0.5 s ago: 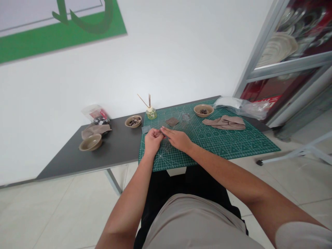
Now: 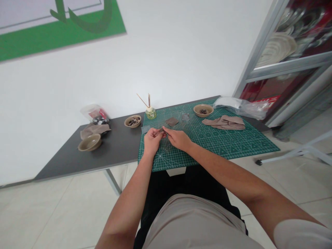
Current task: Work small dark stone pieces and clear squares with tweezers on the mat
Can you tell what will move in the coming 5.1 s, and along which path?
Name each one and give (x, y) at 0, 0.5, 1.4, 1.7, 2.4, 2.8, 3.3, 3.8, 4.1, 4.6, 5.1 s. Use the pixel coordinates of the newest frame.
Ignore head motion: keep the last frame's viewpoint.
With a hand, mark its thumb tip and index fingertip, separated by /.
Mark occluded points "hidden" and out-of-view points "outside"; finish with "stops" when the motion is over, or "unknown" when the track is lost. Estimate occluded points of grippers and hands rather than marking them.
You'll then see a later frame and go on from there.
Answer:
right hand: (169, 136)/(161, 127) (170, 135)/(161, 127) (172, 131)/(165, 127) (170, 134)/(164, 129) (167, 134)/(164, 132) stops

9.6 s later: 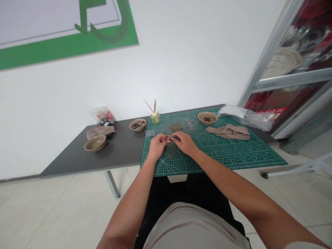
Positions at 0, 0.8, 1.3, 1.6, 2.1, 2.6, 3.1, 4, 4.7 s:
thin dark stick: (170, 138) (170, 138) (170, 138) (170, 138) (170, 138) (163, 137) (168, 137) stops
left hand: (169, 141)/(168, 138) (169, 141)/(168, 138) (169, 142)/(168, 139) (168, 141)/(168, 138) (169, 141)/(168, 139) (165, 138)/(162, 134) (169, 141)/(165, 137) (171, 140)/(171, 136) (171, 141)/(171, 136)

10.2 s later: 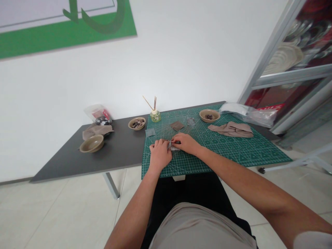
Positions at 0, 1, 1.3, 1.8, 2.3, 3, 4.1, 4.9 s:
small gray sandpaper square: (172, 146) (171, 147) (171, 145) (171, 145) (171, 145) (172, 145) (176, 142) (174, 136)
left hand: (169, 148)/(170, 144) (169, 148)/(170, 145) (169, 148)/(170, 145) (169, 148)/(170, 144) (169, 147)/(170, 144) (168, 148)/(170, 144) (171, 146)/(171, 142) (165, 144)/(164, 140)
right hand: (172, 145)/(172, 146) (172, 147)/(173, 148) (171, 147)/(174, 149) (173, 145)/(177, 146) (172, 147)/(174, 148) (172, 144)/(175, 145) (171, 147)/(171, 138) (177, 138)/(177, 137)

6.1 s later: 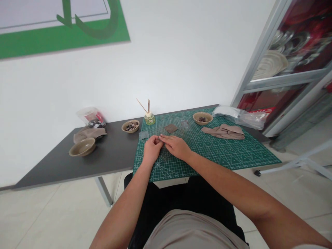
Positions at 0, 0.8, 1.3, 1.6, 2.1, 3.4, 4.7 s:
left hand: (162, 141)/(162, 144) (163, 141)/(162, 143) (162, 140)/(161, 143) (162, 140)/(160, 143) (165, 142)/(163, 137) (163, 141)/(162, 144) (162, 141)/(160, 143)
right hand: (166, 144)/(157, 138) (167, 143)/(161, 136) (167, 144)/(160, 137) (167, 143)/(161, 136) (170, 137)/(167, 132) (166, 144)/(159, 138) (166, 145)/(158, 140)

